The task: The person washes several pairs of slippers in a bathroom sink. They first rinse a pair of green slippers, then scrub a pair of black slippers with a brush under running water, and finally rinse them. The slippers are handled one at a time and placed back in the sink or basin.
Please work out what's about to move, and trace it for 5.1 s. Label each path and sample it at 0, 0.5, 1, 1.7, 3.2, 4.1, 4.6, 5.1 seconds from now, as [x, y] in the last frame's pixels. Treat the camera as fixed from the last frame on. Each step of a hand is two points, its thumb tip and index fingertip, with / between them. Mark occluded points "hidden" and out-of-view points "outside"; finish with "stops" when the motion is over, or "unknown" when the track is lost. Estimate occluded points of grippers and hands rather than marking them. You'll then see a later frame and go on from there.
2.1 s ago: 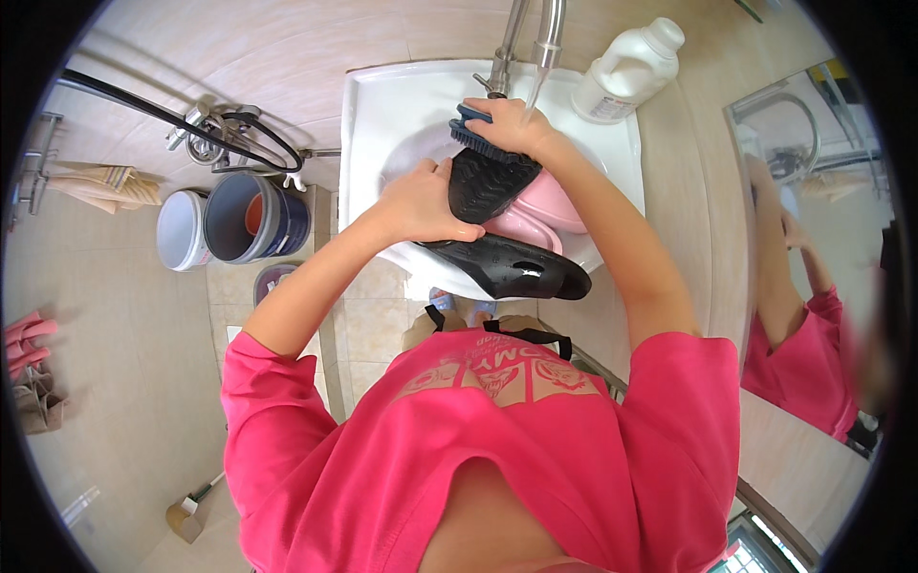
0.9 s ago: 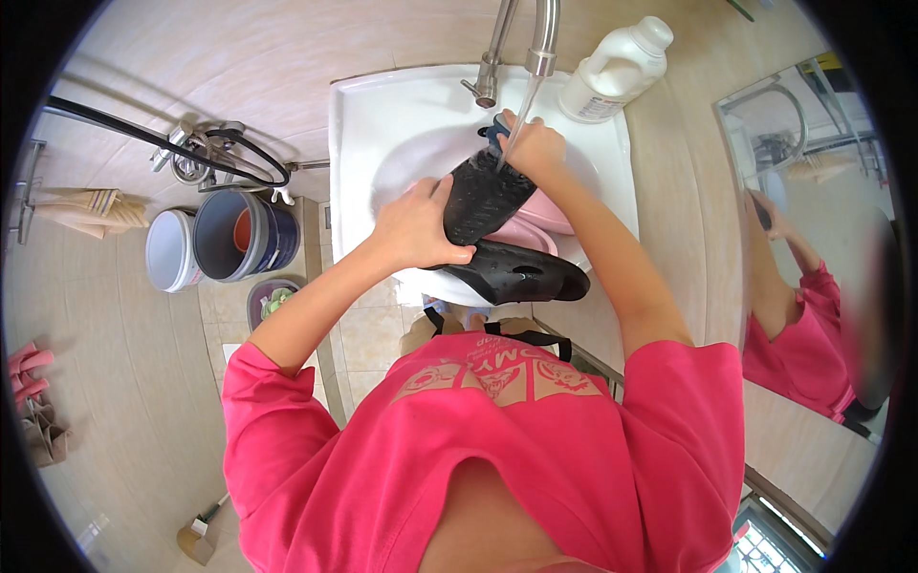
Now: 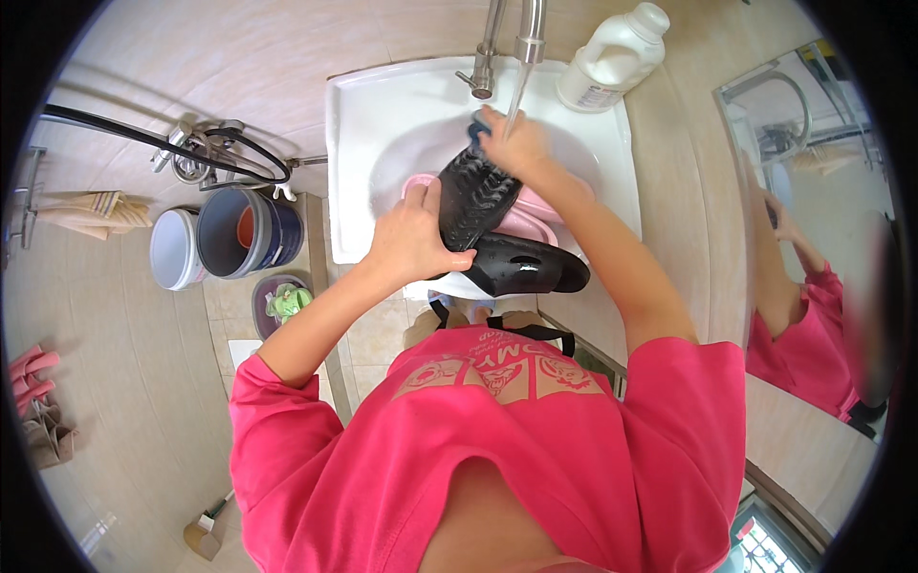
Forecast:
black slipper: [475, 196] [469, 200] [472, 195] [478, 183] [488, 182] [478, 186] [492, 176] [460, 128]
blue scrub brush: [482, 133] [430, 155] [469, 141] [513, 155] [505, 127] [487, 140] [539, 146] [584, 152]
left hand: [465, 254]/[433, 179] [463, 252]/[427, 183] [467, 243]/[429, 182] [461, 239]/[431, 177] [470, 239]/[446, 165] [467, 236]/[443, 167] [468, 235]/[443, 167] [538, 158]/[508, 126]
right hand: [480, 136]/[482, 108] [439, 169]/[437, 136] [472, 160]/[467, 121] [520, 168]/[518, 131] [509, 131]/[514, 103] [491, 159]/[490, 119] [541, 149]/[548, 119] [583, 147]/[596, 120]

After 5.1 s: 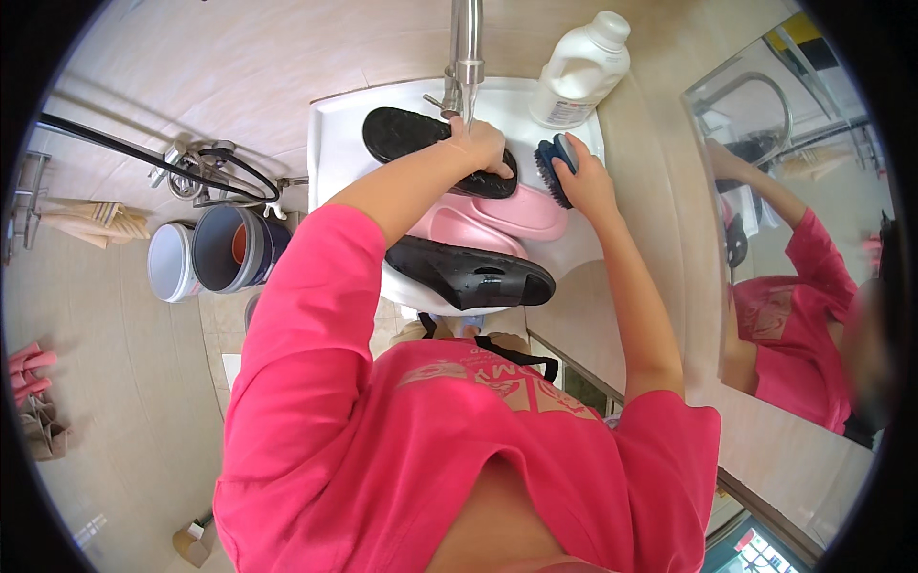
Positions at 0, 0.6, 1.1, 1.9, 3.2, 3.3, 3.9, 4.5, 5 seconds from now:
black slipper: [435, 149] [415, 191] [422, 171] [421, 194] [437, 198] [435, 198] [423, 199] [404, 255] [414, 248]
blue scrub brush: [556, 168] [487, 182] [446, 133] [457, 151] [395, 154] [378, 157] [455, 173] [435, 169] [457, 158]
left hand: [511, 176]/[482, 146] [427, 125]/[390, 144] [372, 183]/[385, 189] [399, 215]/[409, 221] [411, 202]/[390, 167] [403, 193]/[381, 173] [457, 206]/[449, 164] [443, 241]/[406, 197] [449, 231]/[412, 182]
right hand: [555, 162]/[569, 135] [486, 170]/[490, 139] [441, 119]/[438, 90] [466, 158]/[478, 126] [415, 140]/[420, 108] [396, 152]/[400, 111] [462, 166]/[460, 135] [447, 169]/[448, 139] [469, 157]/[473, 127]

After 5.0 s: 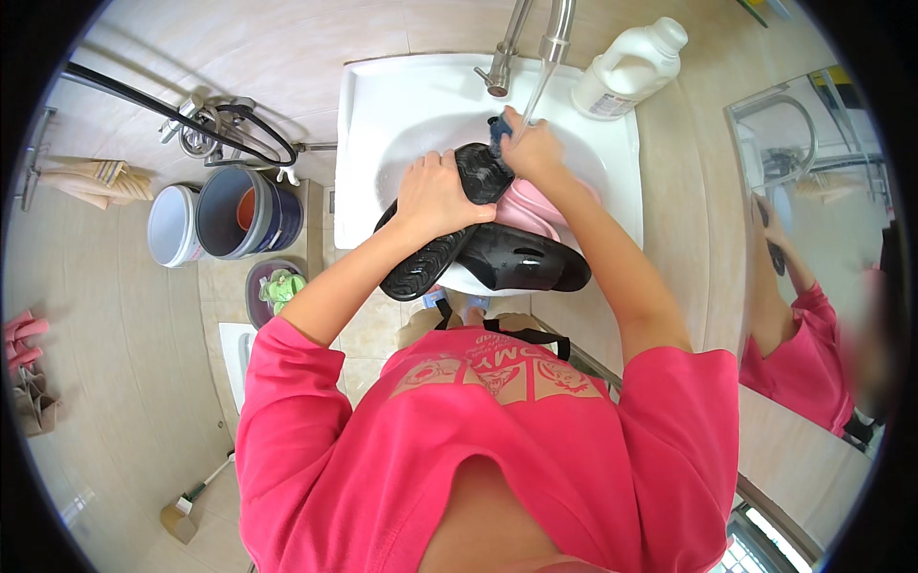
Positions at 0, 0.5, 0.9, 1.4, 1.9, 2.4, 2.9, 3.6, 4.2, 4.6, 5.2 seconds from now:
black slipper: [445, 223] [499, 160] [537, 163] [561, 166] [547, 159] [469, 143] [493, 143] [382, 111] [330, 104] [318, 51] [351, 28]
blue scrub brush: [502, 136] [608, 156] [621, 161] [628, 166] stops
left hand: [484, 209]/[447, 155] [522, 184]/[531, 120] [541, 183]/[566, 126] [480, 137]/[467, 134] [462, 114]/[464, 110] [389, 120]/[379, 110] [413, 129]/[403, 121] [314, 63]/[319, 45] [352, 137]/[359, 115] [316, 84]/[302, 74] [341, 59]/[317, 56]
right hand: [506, 137]/[511, 107] [603, 162]/[625, 134] [603, 146]/[629, 125] [613, 141]/[621, 150] [614, 157]/[603, 166] [538, 126]/[530, 137] [561, 119]/[557, 125] [474, 128]/[466, 125] [420, 137]/[404, 133] [397, 106]/[394, 88] [389, 88]/[399, 87]

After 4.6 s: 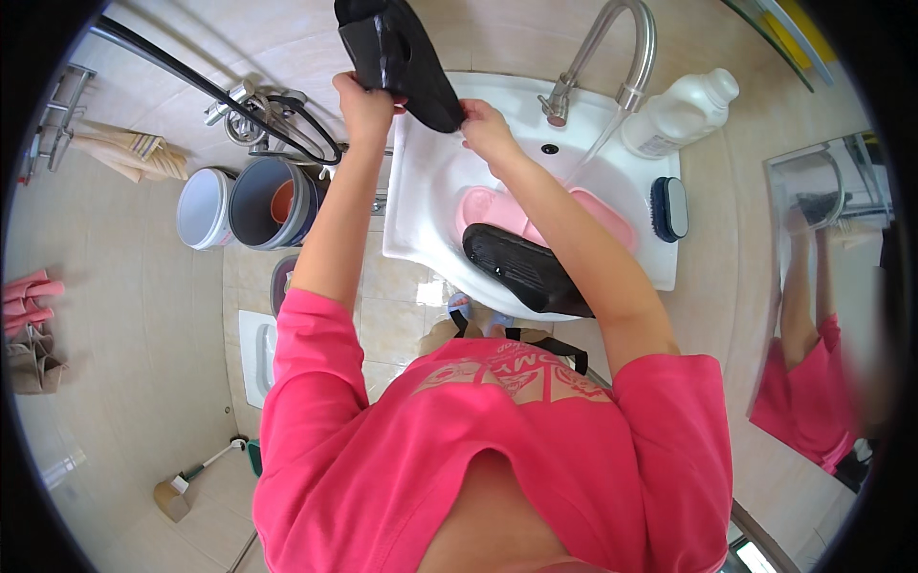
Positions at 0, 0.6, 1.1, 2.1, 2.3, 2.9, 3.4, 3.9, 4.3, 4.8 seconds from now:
black slipper: [399, 57] [426, 37] [426, 38] [470, 72] stops
black slipper: [528, 269] [528, 269] [528, 269] [533, 210] [542, 196] [545, 189] [547, 191] [561, 192] [566, 208] [525, 219]
blue scrub brush: [668, 209] [668, 209] [668, 209] [668, 209] [668, 209] [668, 209] [668, 209] [668, 209] [657, 204] [593, 180]
left hand: [379, 88]/[365, 76] [405, 66]/[381, 60] [415, 72]/[384, 65] [513, 180]/[516, 170] [528, 167]/[518, 159] [607, 213]/[586, 166] [512, 106]/[506, 104] [613, 203]/[571, 162] [608, 231]/[579, 183] [502, 207]/[513, 205]
right hand: [457, 122]/[454, 102] [448, 101]/[456, 101] [446, 107]/[469, 104] [554, 158]/[553, 163] [571, 159]/[567, 157] [625, 183]/[617, 168] [546, 178]/[547, 168] [625, 169]/[635, 158] [649, 197]/[668, 172] [590, 189]/[591, 143]

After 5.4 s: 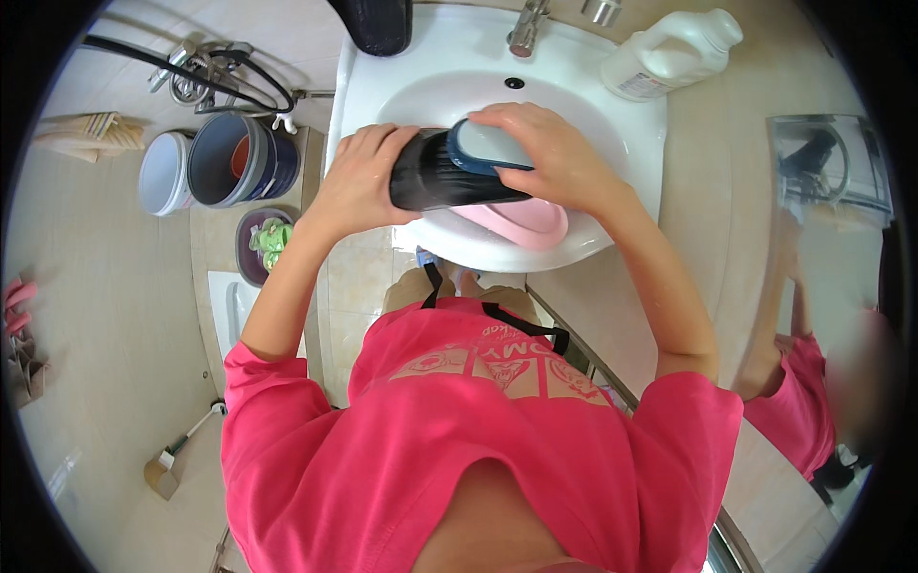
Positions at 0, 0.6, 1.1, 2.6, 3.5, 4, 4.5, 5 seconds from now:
black slipper: [438, 169] [422, 175] stops
blue scrub brush: [488, 148] [458, 145] [389, 180] [461, 138] [425, 167] [432, 157] [439, 182] [431, 154]
left hand: [411, 207]/[415, 127] [401, 219]/[381, 152] stops
right hand: [507, 164]/[480, 119] [504, 157]/[455, 125] [436, 186]/[397, 171] [506, 147]/[473, 123] [456, 173]/[435, 151] [475, 153]/[460, 128] [467, 183]/[449, 159] [483, 147]/[460, 118]

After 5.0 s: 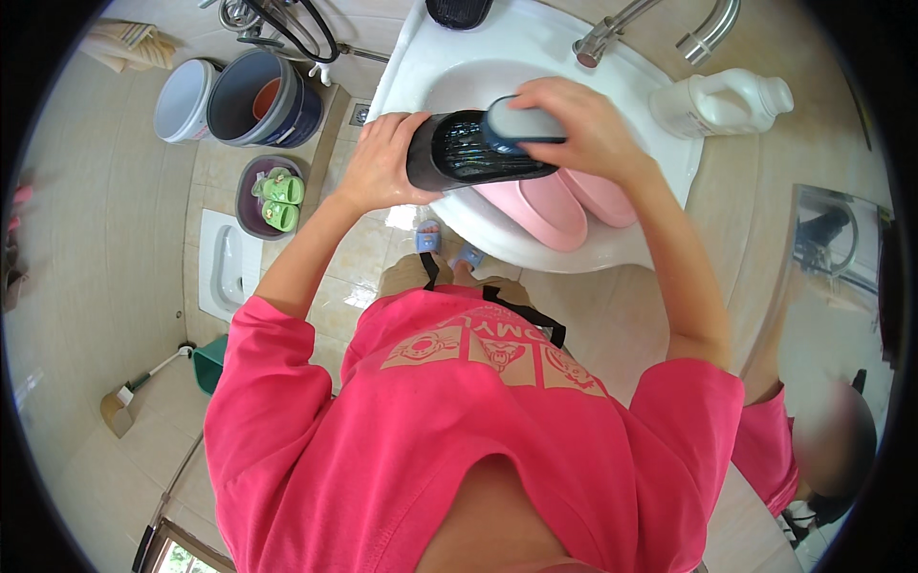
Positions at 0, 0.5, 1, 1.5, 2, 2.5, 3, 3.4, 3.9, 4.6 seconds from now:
black slipper: [462, 149] [461, 149] [464, 147] [461, 149] [461, 147] [462, 149] [474, 146] [463, 143] [431, 142] [385, 155]
blue scrub brush: [522, 125] [501, 131] [529, 118] [512, 138] [500, 138] [523, 151] [609, 117] [613, 119] [589, 110] [448, 93]
left hand: [433, 191]/[428, 114] [432, 189]/[430, 115] [433, 187]/[428, 114] [433, 189]/[430, 113] [434, 190]/[429, 112] [434, 189]/[431, 113] [435, 189]/[459, 121] [435, 167]/[433, 145] [465, 125]/[450, 128] [405, 123]/[404, 125]
right hand: [536, 139]/[525, 104] [518, 144]/[495, 115] [537, 132]/[528, 101] [521, 151]/[508, 124] [506, 150]/[498, 120] [532, 163]/[518, 136] [609, 111]/[617, 88] [610, 117]/[619, 91] [590, 106]/[598, 77] [445, 118]/[442, 70]

